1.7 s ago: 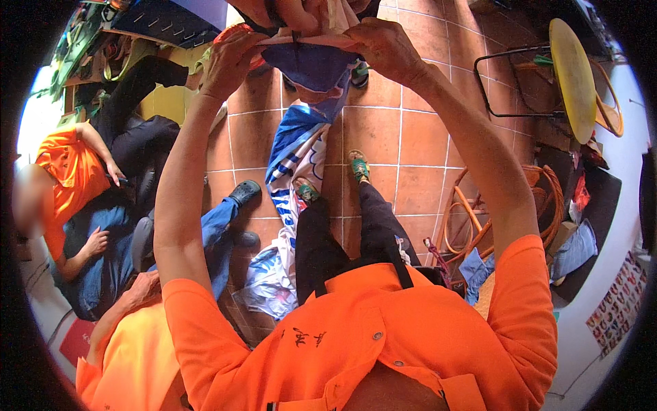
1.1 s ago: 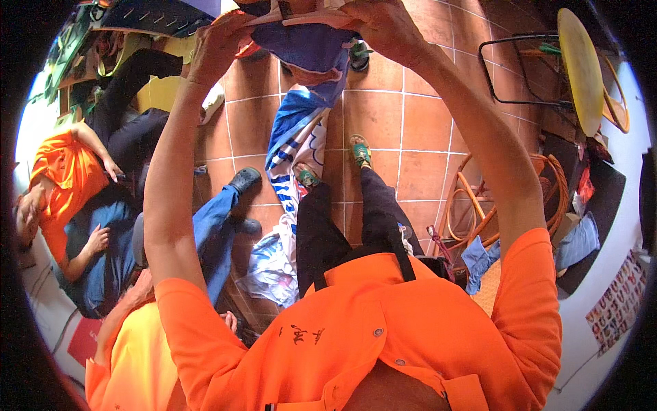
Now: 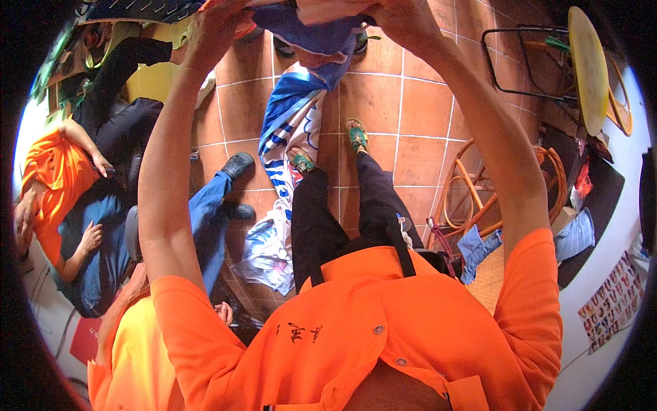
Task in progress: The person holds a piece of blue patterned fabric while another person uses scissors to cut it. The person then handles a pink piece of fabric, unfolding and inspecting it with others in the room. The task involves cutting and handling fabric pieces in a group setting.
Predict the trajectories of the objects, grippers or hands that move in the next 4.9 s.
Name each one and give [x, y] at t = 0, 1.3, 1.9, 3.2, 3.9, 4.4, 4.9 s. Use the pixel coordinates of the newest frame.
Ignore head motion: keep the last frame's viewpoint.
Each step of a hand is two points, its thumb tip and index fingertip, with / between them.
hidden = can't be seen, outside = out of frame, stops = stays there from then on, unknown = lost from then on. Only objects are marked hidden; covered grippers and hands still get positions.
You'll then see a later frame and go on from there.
pink and blue patterned fabric: [311, 43] [299, 53] [288, 73] [266, 103] [300, 98] [289, 97] [285, 91]
left hand: [236, 17]/[244, 7] [213, 40]/[225, 23] [237, 101]/[248, 90] [254, 168]/[247, 168] [273, 164]/[270, 161] [281, 164]/[277, 163] [291, 164]/[286, 158]
right hand: [358, 9]/[357, 1] [379, 17]/[371, 9] [355, 97]/[333, 95] [311, 173]/[307, 165] [330, 178]/[325, 171] [342, 177]/[335, 167] [344, 145]/[321, 124]

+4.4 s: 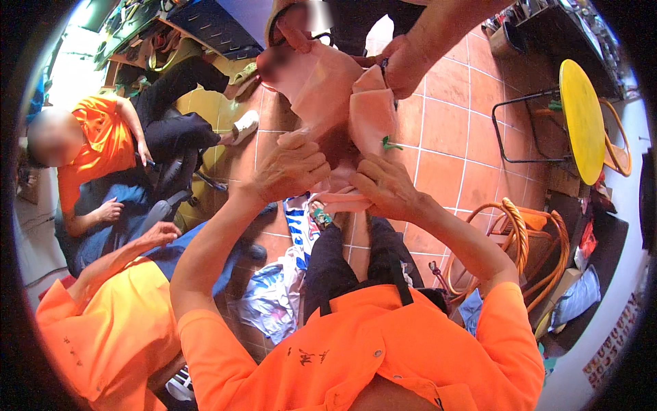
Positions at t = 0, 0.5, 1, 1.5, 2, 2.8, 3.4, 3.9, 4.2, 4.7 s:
pink and blue patterned fabric: [334, 128] [333, 122] [334, 124] [344, 126] [352, 127] [378, 111] [367, 85] [373, 88] [364, 92] [365, 99]
left hand: [318, 176]/[316, 173] [325, 177]/[323, 171] [333, 183]/[328, 183] [341, 195]/[338, 194] [331, 189]/[328, 187] [351, 138]/[353, 133] [380, 125]/[384, 116] [371, 124]/[374, 116] [374, 134]/[380, 124] [375, 137]/[382, 130]
right hand: [361, 196]/[358, 183] [366, 168]/[354, 144] [377, 163]/[348, 136] [344, 76]/[347, 59] [388, 98]/[377, 83] [427, 72]/[422, 63] [427, 97]/[420, 84] [427, 120]/[421, 108] [394, 197]/[379, 181] [363, 199]/[350, 180]

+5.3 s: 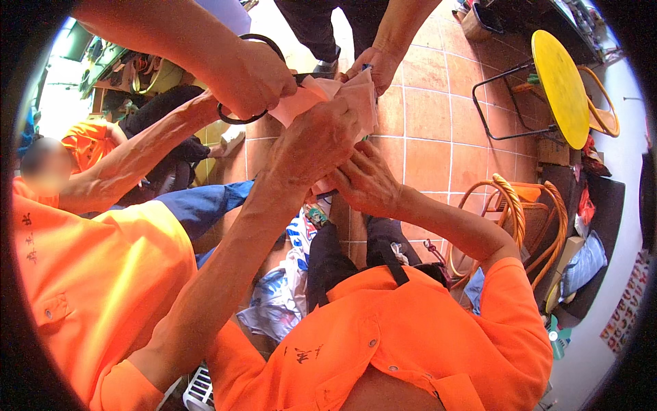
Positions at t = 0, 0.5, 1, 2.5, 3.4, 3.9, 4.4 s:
pink and blue patterned fabric: [331, 101] [333, 106] [323, 113] [291, 137] [286, 132] [290, 129] [280, 152]
left hand: [339, 139]/[339, 132] [337, 153]/[338, 145] [340, 160]/[339, 152] [253, 193]/[255, 184] [257, 202]/[258, 193] [261, 212]/[255, 199] [264, 211]/[264, 202]
right hand: [342, 183]/[328, 166] [336, 185]/[323, 174] [333, 188]/[318, 176] [352, 125]/[348, 121] [321, 113]/[319, 121] [293, 163]/[293, 134] [303, 104]/[307, 90]

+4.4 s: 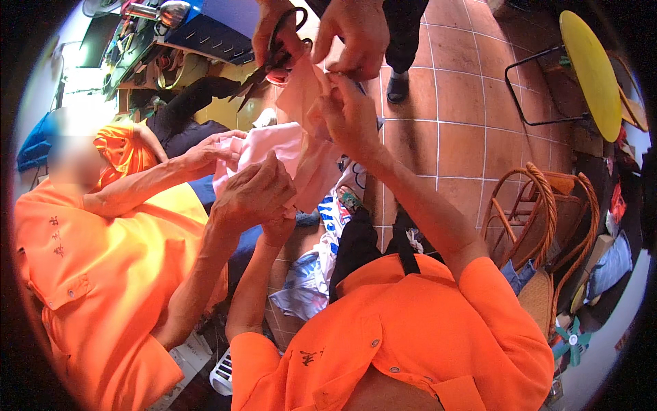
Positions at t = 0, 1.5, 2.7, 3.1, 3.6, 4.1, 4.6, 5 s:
pink and blue patterned fabric: [303, 144] [306, 167] [314, 156] [316, 152] stops
left hand: [291, 201]/[291, 191] [291, 212]/[290, 208] [286, 212]/[288, 205] [284, 209]/[287, 203] [285, 203]/[288, 194] [285, 204]/[291, 195] [292, 208]/[294, 201] [293, 209]/[294, 202]
right hand: [321, 97]/[325, 82] [344, 191]/[342, 181] [378, 118]/[369, 120] [375, 90]/[373, 93] [383, 86]/[375, 81] [385, 85]/[376, 80] [391, 89]/[379, 82] [391, 89]/[378, 80]

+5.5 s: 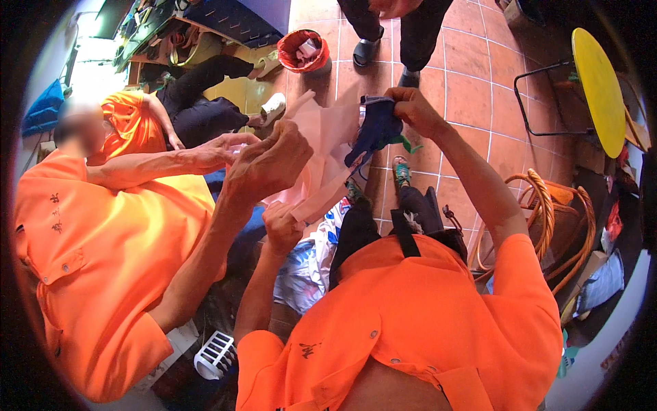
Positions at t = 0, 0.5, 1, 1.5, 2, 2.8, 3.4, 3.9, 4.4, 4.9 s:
pink and blue patterned fabric: [331, 152] [314, 186] [302, 215] [279, 252] [283, 262] [285, 283] [306, 282] [320, 262] [365, 259] [385, 258]
left hand: [301, 215]/[301, 213] [305, 239]/[303, 234] [302, 262]/[293, 264] [311, 266]/[308, 259] [323, 287]/[314, 282] [275, 319]/[285, 322] [301, 305]/[314, 310] [261, 301]/[280, 300] [277, 285]/[308, 285] [308, 277]/[337, 274]
right hand: [395, 113]/[384, 109] [380, 129]/[374, 124] [332, 146]/[309, 121] [328, 255]/[292, 248] [339, 251]/[328, 255] [327, 300]/[325, 289] [353, 290]/[368, 285] [330, 277]/[340, 271] [366, 261]/[377, 253] [386, 248]/[400, 234]

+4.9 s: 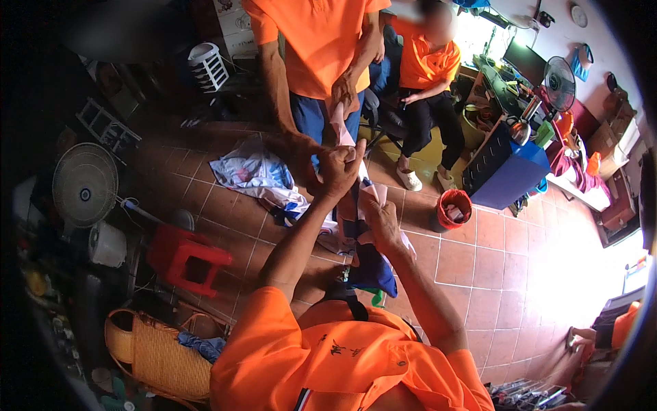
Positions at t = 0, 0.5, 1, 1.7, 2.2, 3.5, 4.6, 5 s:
pink and blue patterned fabric: [354, 195] [345, 193] [343, 201] [346, 187] [347, 183] [368, 105] [344, 136] [330, 134]
left hand: [362, 145]/[350, 164] [331, 151]/[326, 167] [329, 162]/[327, 174] [343, 154]/[331, 170] [354, 143]/[335, 145] [384, 46]/[365, 59] [362, 111]/[358, 110] [336, 90]/[326, 96]
right hand: [368, 193]/[364, 210] [344, 201]/[341, 217] [340, 214]/[337, 222] [346, 215]/[355, 196] [410, 255]/[407, 253] [392, 235]/[389, 239] [323, 73]/[327, 63] [405, 160]/[401, 156]

